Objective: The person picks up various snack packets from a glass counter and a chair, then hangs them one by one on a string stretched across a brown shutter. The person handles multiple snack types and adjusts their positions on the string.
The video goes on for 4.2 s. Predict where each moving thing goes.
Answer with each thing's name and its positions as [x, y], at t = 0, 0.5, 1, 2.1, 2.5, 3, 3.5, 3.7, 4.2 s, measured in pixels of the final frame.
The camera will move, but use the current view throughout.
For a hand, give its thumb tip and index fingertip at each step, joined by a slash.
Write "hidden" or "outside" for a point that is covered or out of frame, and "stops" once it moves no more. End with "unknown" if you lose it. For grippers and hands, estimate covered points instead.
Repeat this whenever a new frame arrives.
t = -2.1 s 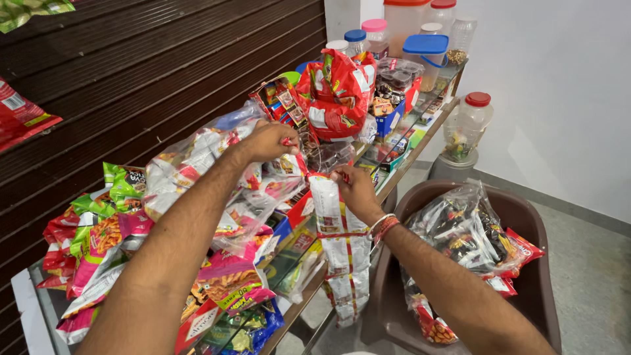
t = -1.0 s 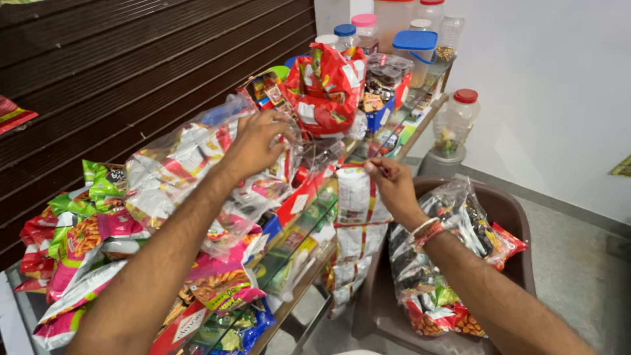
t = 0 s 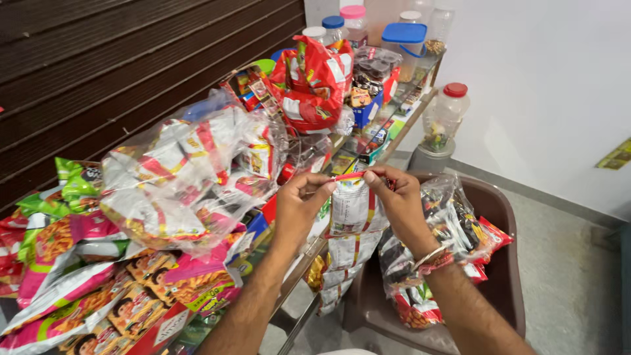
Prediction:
strip of yellow and red snack packets with white backs: [351, 237] [364, 242] [411, 247] outside outside outside outside [619, 74] [557, 72]
left hand: [332, 186]/[331, 182] [355, 204]/[352, 201] [400, 224]/[394, 219] outside outside outside [621, 64]/[615, 65] [588, 63]/[585, 63] [529, 74]/[526, 72]
right hand: [367, 177]/[363, 178] [372, 207]/[371, 198] [415, 221]/[413, 217] outside outside outside outside [610, 48]/[600, 47] [546, 52]/[543, 52]

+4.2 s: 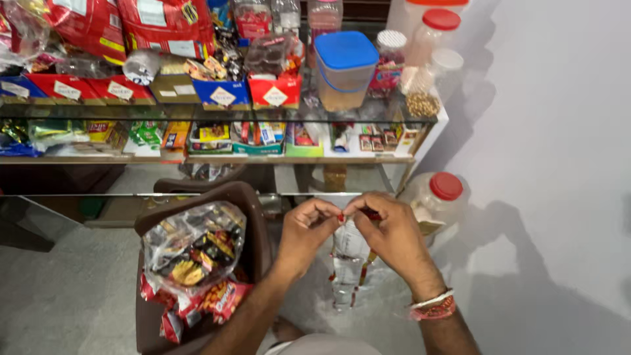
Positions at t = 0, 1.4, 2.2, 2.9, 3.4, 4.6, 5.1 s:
strip of yellow and red snack packets with white backs: [349, 256] [316, 154] [289, 167] [280, 166] [275, 165] [293, 162] [302, 169]
small metal stapler: hidden hidden hidden hidden hidden [295, 124] [303, 135]
left hand: [340, 220]/[339, 215] [305, 135]/[303, 135] [275, 172]/[275, 170] [266, 171]/[266, 169] [261, 167]/[262, 167] [279, 150]/[277, 147] [291, 151]/[290, 147]
right hand: [356, 214]/[350, 209] [308, 121]/[309, 123] [259, 121]/[265, 130] [258, 125]/[264, 123] [261, 136]/[264, 133] [299, 132]/[292, 116] [310, 141]/[298, 128]

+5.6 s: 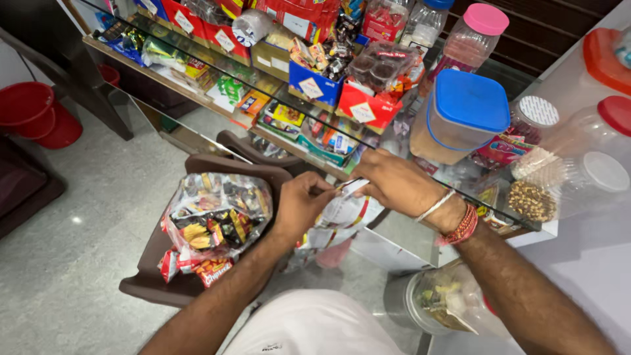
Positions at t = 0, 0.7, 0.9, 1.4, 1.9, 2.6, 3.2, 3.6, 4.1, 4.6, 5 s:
strip of yellow and red snack packets with white backs: [337, 222] [338, 229] [339, 230] [339, 231] [348, 231] [348, 222] [345, 226] [345, 228] [345, 231] [330, 223] [305, 219]
small metal stapler: [355, 185] [358, 192] [358, 193] [361, 192] [361, 191] [389, 152] [379, 172] [376, 170] [360, 168] [330, 154] hidden
left hand: [336, 192]/[330, 191] [338, 198]/[332, 195] [337, 198]/[325, 191] [354, 222]/[347, 193] [357, 204]/[350, 195] [348, 201]/[343, 199] [349, 198]/[344, 198] [346, 197]/[343, 196] [339, 210]/[335, 210] [320, 223]/[317, 220] [291, 225]/[291, 222]
right hand: [360, 197]/[353, 178] [363, 203]/[357, 188] [362, 202]/[357, 186] [365, 201]/[360, 182] [366, 197]/[363, 186] [392, 162]/[384, 163] [360, 183]/[365, 177] [358, 185]/[364, 179] [360, 170]/[353, 183] [336, 165]/[330, 159] [315, 141]/[314, 145]

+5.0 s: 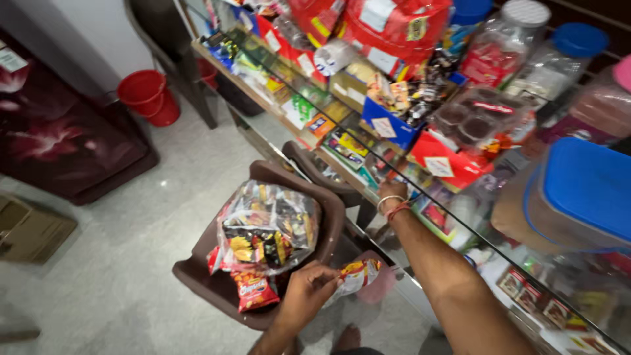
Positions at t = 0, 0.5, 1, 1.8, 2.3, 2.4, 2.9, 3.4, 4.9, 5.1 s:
strip of yellow and red snack packets with white backs: [355, 277] [350, 260] [363, 297] outside outside outside outside outside [56, 54] [72, 29]
left hand: [339, 281]/[339, 277] [339, 256]/[338, 256] [358, 271]/[360, 270] outside outside outside outside outside outside/[46, 3] outside
right hand: [383, 177]/[380, 180] [392, 197]/[375, 202] [403, 278]/[400, 272] outside outside outside/[117, 351] outside outside/[5, 136] outside outside

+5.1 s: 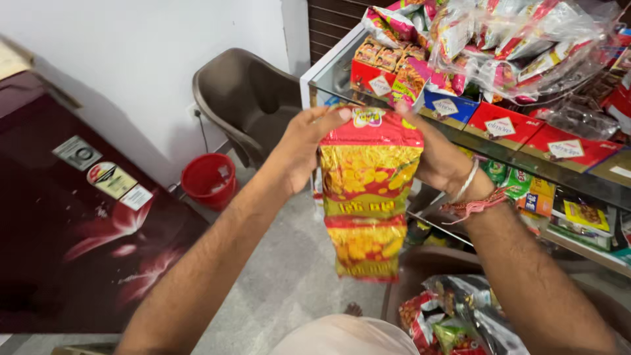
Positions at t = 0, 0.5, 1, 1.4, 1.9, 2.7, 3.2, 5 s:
strip of yellow and red snack packets with white backs: [368, 189] [399, 88] outside outside outside outside outside outside
left hand: [346, 115]/[353, 116] [367, 21]/[374, 9] [390, 21]/outside outside outside outside unknown
right hand: [400, 106]/[364, 121] [441, 26]/outside outside outside unknown

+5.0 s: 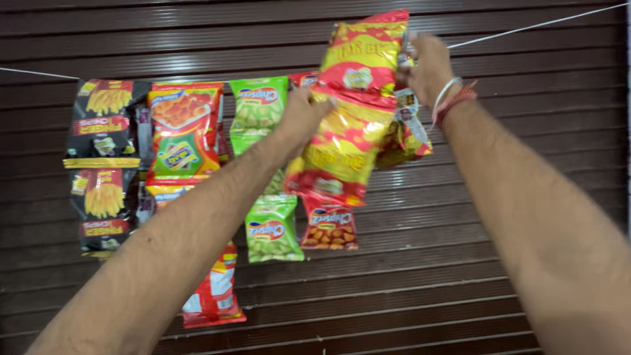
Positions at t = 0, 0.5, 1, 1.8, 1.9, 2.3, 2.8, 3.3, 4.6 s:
strip of yellow and red snack packets with white backs: [355, 113] [364, 112] [374, 129] [391, 137] [403, 147] [420, 157] [405, 178] [400, 167] [399, 166]
left hand: [336, 102]/[336, 93] [342, 74]/[348, 77] [355, 107]/[349, 97] [370, 93]/[377, 71] [381, 124]/[385, 100] [400, 143]/[399, 111] [397, 181]/[397, 163] [405, 239]/[405, 221] [361, 315]/[355, 280]
right hand: [406, 51]/[407, 44] [408, 161]/[417, 163] [405, 149]/[408, 137] [410, 135]/[408, 135] [424, 150]/[419, 144] [438, 157]/[431, 148] [436, 186]/[428, 179] [439, 188]/[437, 196] [453, 284]/[468, 272]

